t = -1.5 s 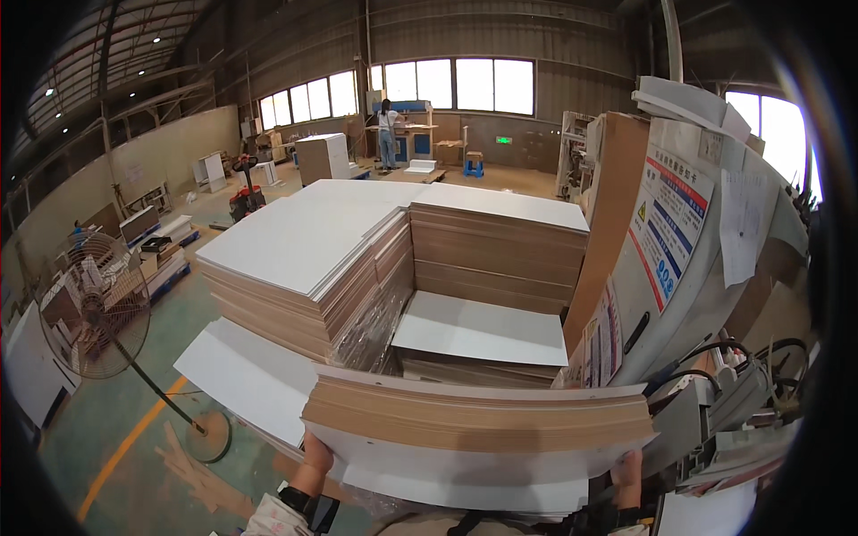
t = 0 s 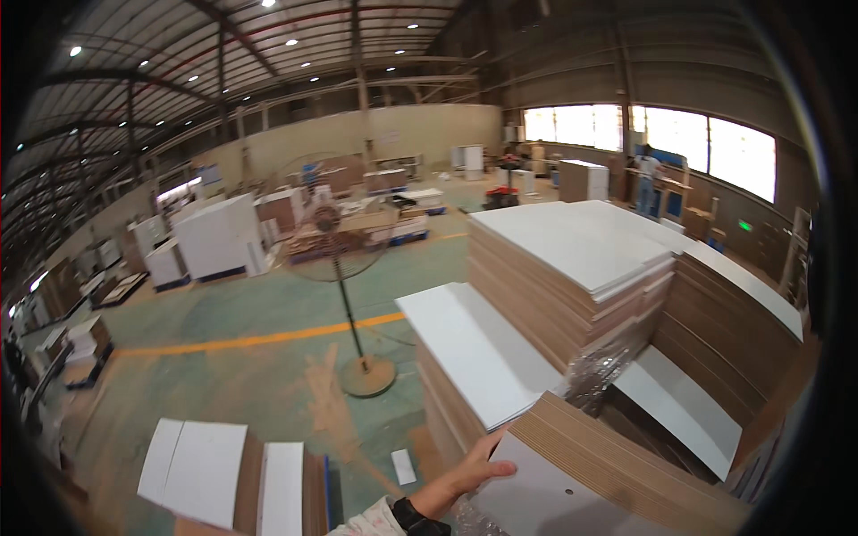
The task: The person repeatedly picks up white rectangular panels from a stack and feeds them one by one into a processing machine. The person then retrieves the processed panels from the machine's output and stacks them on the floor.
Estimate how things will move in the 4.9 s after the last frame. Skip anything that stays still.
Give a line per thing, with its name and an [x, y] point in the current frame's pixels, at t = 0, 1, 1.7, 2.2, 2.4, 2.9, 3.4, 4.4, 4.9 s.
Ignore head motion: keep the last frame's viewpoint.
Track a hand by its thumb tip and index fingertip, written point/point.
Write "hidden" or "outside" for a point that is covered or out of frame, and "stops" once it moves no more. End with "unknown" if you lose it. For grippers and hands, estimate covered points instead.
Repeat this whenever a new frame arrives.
bundle of white panels: [597, 489] [210, 480] [261, 472] [262, 464] [257, 460] [255, 462] [281, 451] stops
left hand: [513, 466]/[525, 426] outside outside outside outside outside outside [511, 454]/[508, 453] [523, 456]/[515, 460]
right hand: outside [334, 468]/[343, 473] [315, 458]/[325, 458] [325, 435]/[319, 449] [315, 435]/[310, 446] [301, 433]/[310, 445] [333, 443]/[333, 454] unknown

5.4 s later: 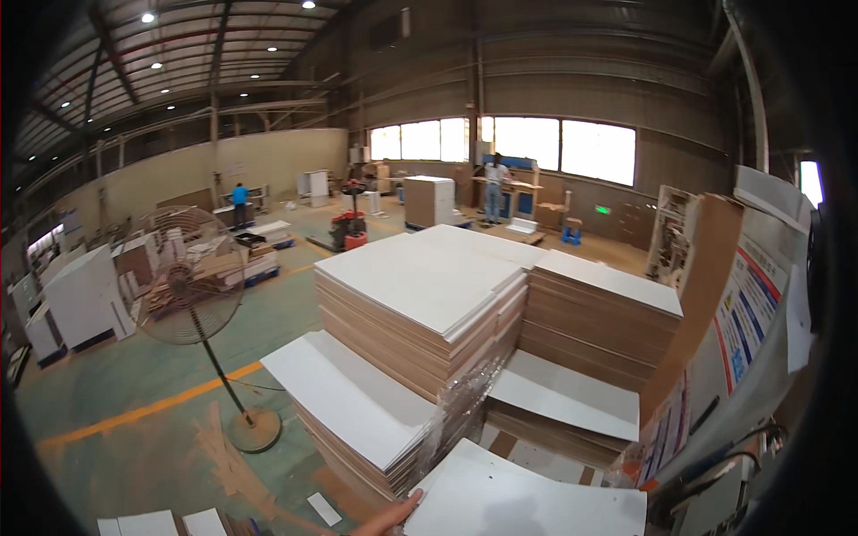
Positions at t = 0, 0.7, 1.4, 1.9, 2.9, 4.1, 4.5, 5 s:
bundle of white panels: [530, 507] [535, 505] [550, 506] [554, 506] [525, 499] outside outside outside
left hand: [423, 495]/[424, 509] [409, 482]/[426, 490] [409, 456]/[429, 457] [427, 461]/[439, 459] [428, 481]/[438, 458] unknown
right hand: [636, 530]/[633, 530] [657, 496]/[643, 497] [674, 510]/[665, 501] [664, 515]/[655, 507] [650, 519]/[642, 515] [255, 512]/[266, 517] [238, 528]/[253, 534] [232, 511]/[234, 519]

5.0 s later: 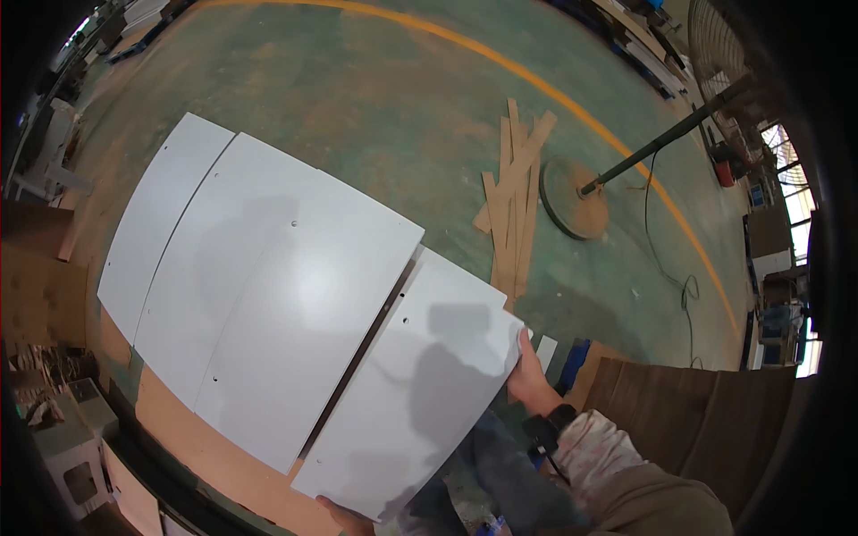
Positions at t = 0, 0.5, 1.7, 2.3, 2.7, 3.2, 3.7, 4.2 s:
bundle of white panels: [413, 389] [417, 363] [519, 416] stops
left hand: [320, 500]/[331, 481] [303, 495]/[323, 473] [362, 516]/[357, 509] outside outside outside unknown
right hand: [525, 332]/[502, 329] [521, 280]/[506, 282] [566, 525]/[564, 513] outside outside outside unknown

